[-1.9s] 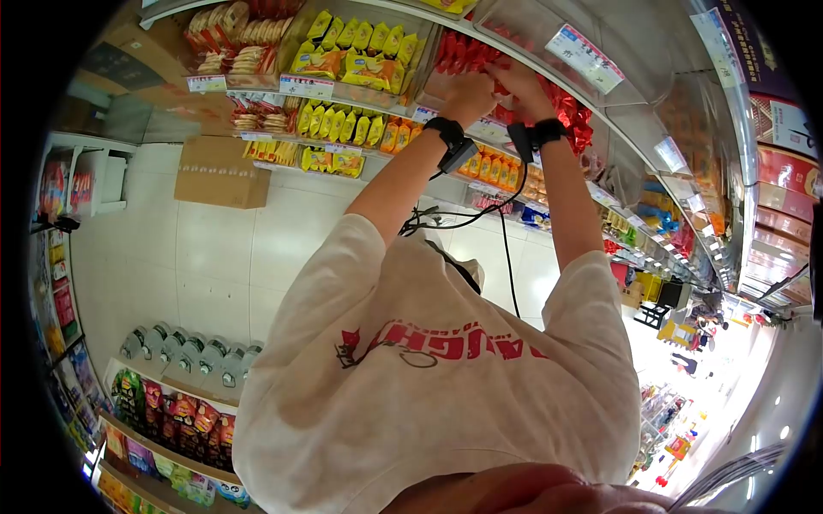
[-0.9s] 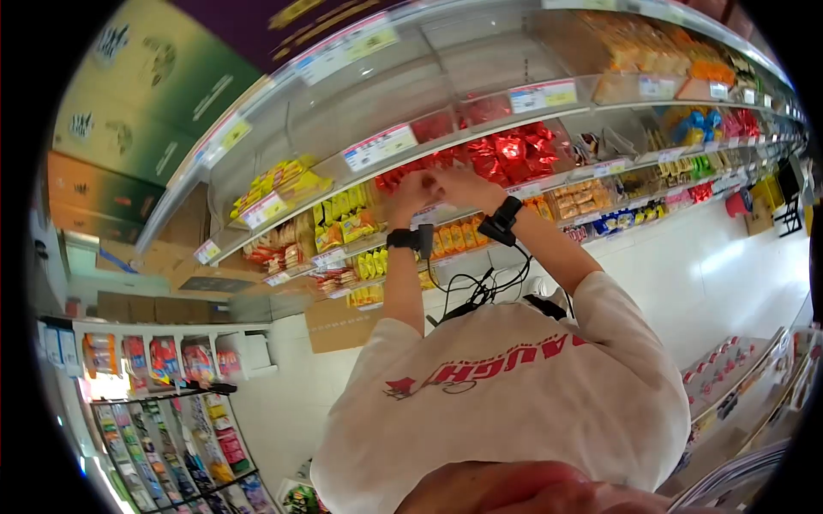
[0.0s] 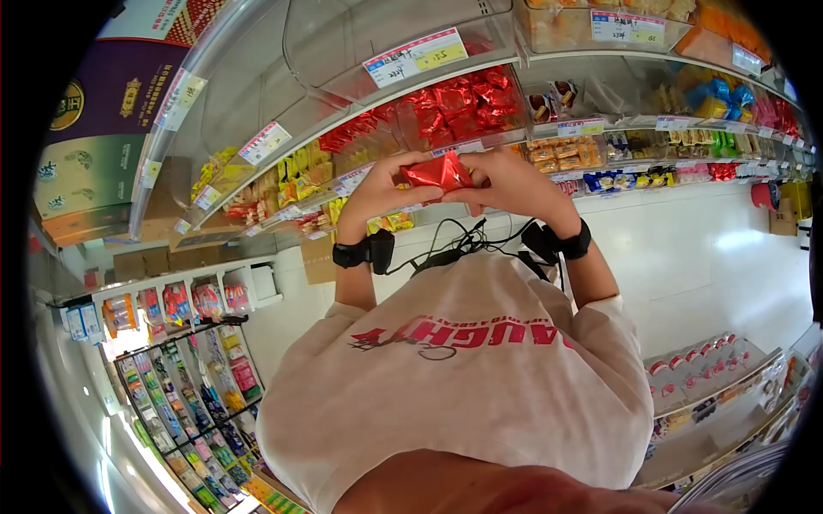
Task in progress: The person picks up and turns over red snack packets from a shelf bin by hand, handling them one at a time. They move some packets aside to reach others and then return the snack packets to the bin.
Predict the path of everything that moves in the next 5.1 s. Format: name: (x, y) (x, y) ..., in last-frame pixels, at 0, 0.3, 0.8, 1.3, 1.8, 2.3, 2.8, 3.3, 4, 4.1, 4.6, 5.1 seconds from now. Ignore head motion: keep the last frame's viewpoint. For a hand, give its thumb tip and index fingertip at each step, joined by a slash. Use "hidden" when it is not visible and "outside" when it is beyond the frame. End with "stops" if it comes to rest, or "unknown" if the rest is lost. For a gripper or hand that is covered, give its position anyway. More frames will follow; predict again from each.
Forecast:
red foil snack packet: (437, 172) (449, 176) (459, 168) (400, 178) (348, 186) (333, 185) (355, 174) (369, 187) (415, 187) (413, 193) (365, 194) (346, 195)
red foil snack packet: hidden hidden hidden hidden (455, 101) (435, 132) (399, 160) (374, 169) (429, 199) (431, 205) (382, 202) (359, 202)
left hand: (439, 187)/(438, 164) (454, 197)/(448, 169) (459, 183)/(448, 167) (413, 183)/(395, 165) (327, 178)/(350, 163) (320, 175)/(333, 160) (349, 177)/(346, 166) (351, 180)/(363, 163) (421, 178)/(424, 164) (415, 182)/(417, 170) (364, 181)/(372, 173) (341, 183)/(353, 172)
right hand: (455, 195)/(462, 184) (564, 292)/(571, 280) (556, 377)/(548, 373) (457, 106)/(447, 86) (450, 110)/(451, 95) (435, 142)/(439, 118) (396, 179)/(415, 138) (379, 193)/(385, 145) (440, 203)/(427, 163) (442, 180)/(437, 147) (483, 104)/(481, 76) (458, 120)/(463, 112)

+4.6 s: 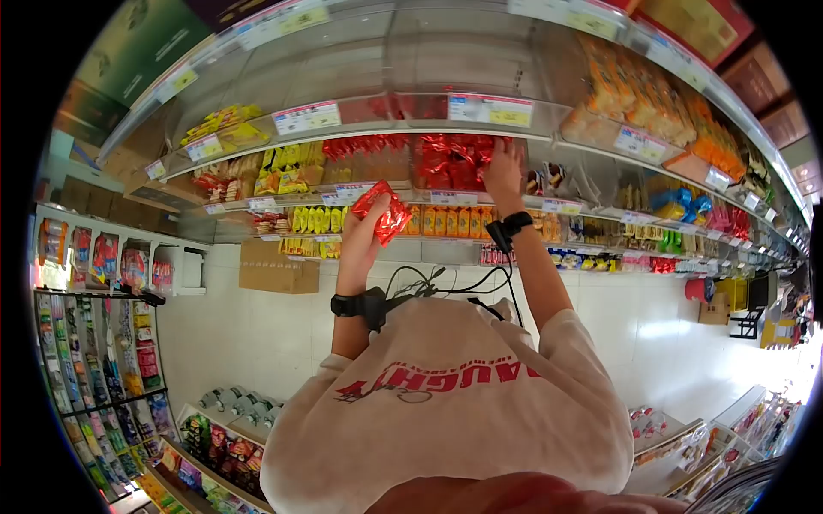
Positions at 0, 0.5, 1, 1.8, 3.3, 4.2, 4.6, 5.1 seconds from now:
red foil snack packet: (378, 208) (351, 203) (349, 203) (403, 192) (309, 165) hidden hidden hidden
red foil snack packet: (391, 221) (362, 214) (358, 214) (410, 195) (313, 165) hidden hidden hidden
red foil snack packet: hidden (471, 169) (447, 166) (418, 192) (318, 161) hidden hidden hidden
left hand: (385, 195)/(389, 191) (354, 190)/(365, 184) (354, 191)/(366, 189) (391, 181)/(408, 169) (295, 174)/(300, 168) (334, 160)/(323, 157) (328, 188)/(323, 173) (322, 209)/(316, 211)
right hand: (488, 164)/(497, 140) (463, 171)/(469, 165) (444, 179)/(455, 153) (405, 210)/(422, 175) (311, 172)/(324, 155) (355, 173)/(362, 154) (330, 173)/(357, 159) (327, 177)/(355, 162)

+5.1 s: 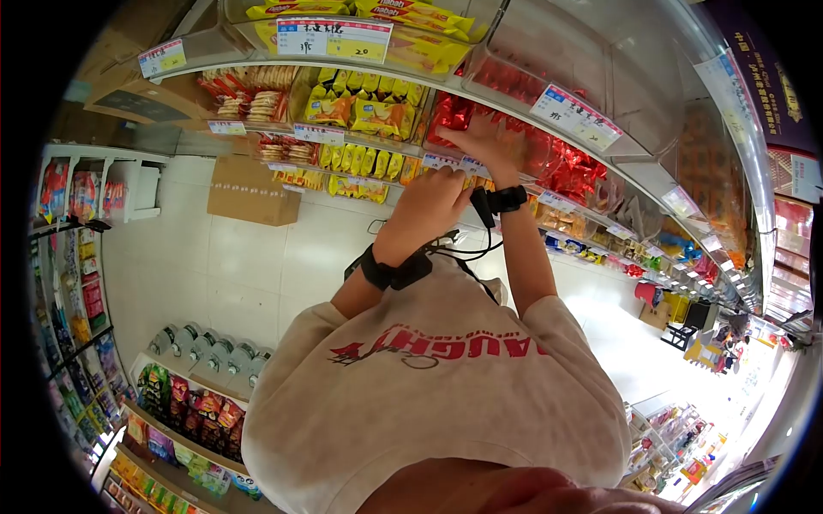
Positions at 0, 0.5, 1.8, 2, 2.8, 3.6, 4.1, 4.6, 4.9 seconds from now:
red foil snack packet: hidden hidden hidden hidden hidden (588, 209) (556, 211) (532, 194) (542, 190)
left hand: (468, 193)/(454, 189) (481, 142)/(468, 124) (484, 225)/(475, 221) (474, 221)/(467, 216) (521, 209)/(514, 201) (601, 204)/(584, 207) (565, 194)/(564, 185) (540, 172)/(541, 164) (559, 196)/(552, 181)
right hand: (438, 132)/(462, 120) (458, 132)/(474, 99) (455, 126)/(474, 106) (449, 134)/(474, 108) (585, 183)/(582, 170) (585, 227)/(594, 192) (544, 159)/(551, 156) (588, 184)/(590, 177) (550, 217)/(556, 203)

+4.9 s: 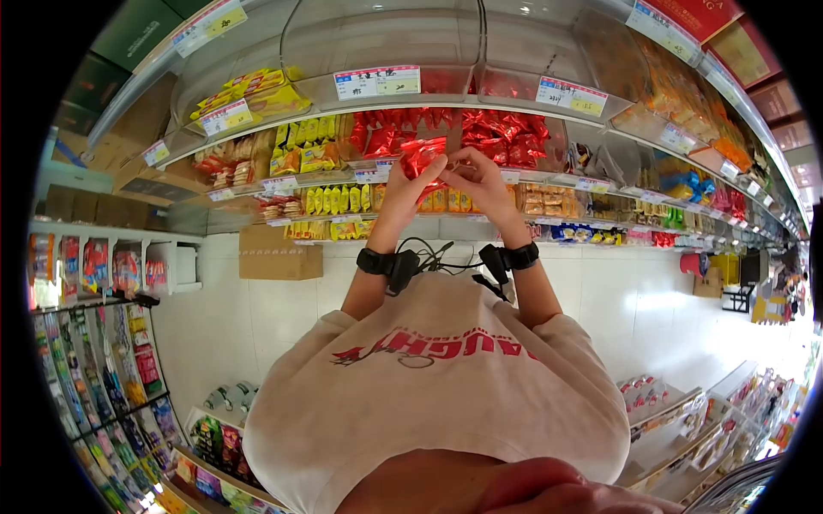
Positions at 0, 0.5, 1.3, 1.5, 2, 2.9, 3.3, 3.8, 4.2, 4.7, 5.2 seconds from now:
red foil snack packet: (420, 157) (391, 180) (454, 152) (464, 154) (464, 166) (395, 166) (396, 169) (446, 161) (466, 161) (454, 158) (405, 142)
red foil snack packet: hidden hidden (507, 128) (511, 138) (481, 162) (401, 162) (401, 169) (457, 165) (476, 160) (458, 157) (408, 143)
red foil snack packet: hidden hidden hidden hidden hidden (490, 133) (472, 145) (471, 158) (487, 157) (464, 157) (413, 142)
left hand: (431, 154)/(434, 147) (404, 171)/(402, 158) (454, 137)/(448, 124) (475, 133)/(471, 127) (463, 146)/(461, 141) (405, 157)/(400, 144) (401, 155)/(403, 144) (450, 147)/(456, 140) (461, 145)/(462, 137) (455, 154)/(432, 139) (398, 132)/(401, 121)
right hand: (443, 178)/(447, 164) (485, 145)/(485, 142) (505, 142)/(503, 126) (527, 144)/(517, 131) (493, 170)/(489, 151) (486, 111)/(490, 107) (488, 145)/(489, 124) (487, 151)/(483, 139) (503, 156)/(509, 132) (463, 176)/(467, 145) (403, 166)/(425, 126)

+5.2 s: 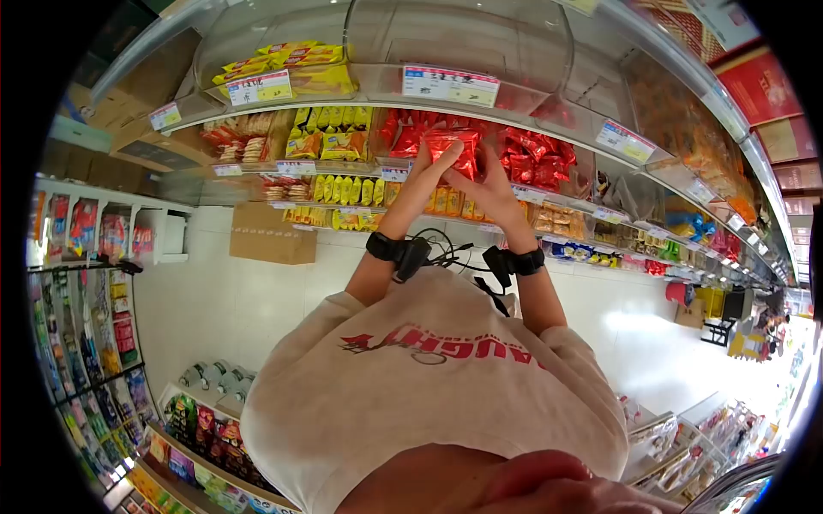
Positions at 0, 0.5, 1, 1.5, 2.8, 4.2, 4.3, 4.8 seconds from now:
red foil snack packet: (455, 152) (463, 140) (454, 134) hidden hidden hidden hidden hidden
red foil snack packet: (460, 152) (469, 140) (460, 134) hidden hidden hidden hidden hidden
left hand: (453, 141)/(450, 127) (448, 147)/(448, 144) (428, 141)/(423, 137) (418, 141)/(415, 134) (434, 153)/(427, 145) (471, 147)/(462, 149) (472, 152)/(462, 147) (531, 179)/(532, 174)
right hand: (446, 174)/(472, 136) (443, 152)/(492, 119) (436, 154)/(482, 127) (424, 152)/(458, 136) (444, 137)/(453, 125) (515, 171)/(507, 159) (554, 166)/(551, 154) (543, 170)/(554, 160)

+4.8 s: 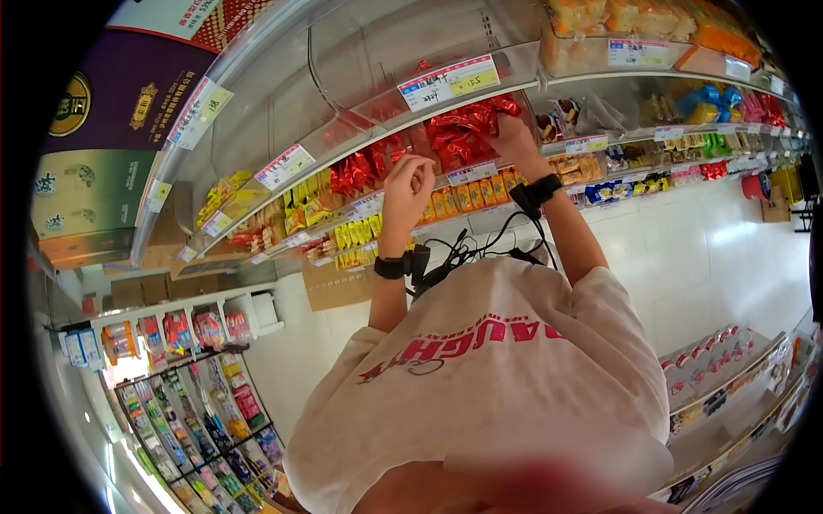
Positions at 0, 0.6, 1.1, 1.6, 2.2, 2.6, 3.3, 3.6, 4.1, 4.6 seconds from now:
red foil snack packet: (486, 122) (470, 152) (439, 165) (391, 187) (380, 207) (383, 204) (450, 186) (449, 201) (414, 201) (372, 210)
red foil snack packet: hidden hidden hidden (475, 143) (424, 163) (382, 195) (450, 176) (450, 195) (415, 195) (372, 204)
red foil snack packet: hidden hidden hidden hidden hidden hidden hidden hidden (484, 141) (464, 143)
left hand: (432, 170)/(431, 164) (460, 164)/(449, 150) (441, 176)/(427, 158) (397, 193)/(392, 178) (366, 198)/(385, 185) (358, 186)/(383, 171) (456, 180)/(445, 161) (454, 193)/(446, 179) (413, 193)/(408, 182) (371, 207)/(375, 195)
right hand: (488, 137)/(497, 120) (502, 148)/(487, 124) (489, 163)/(498, 147) (487, 155)/(484, 148) (443, 150)/(442, 136) (414, 202)/(392, 196) (470, 192)/(472, 167) (473, 202)/(471, 183) (482, 143)/(486, 135) (469, 144)/(487, 135)

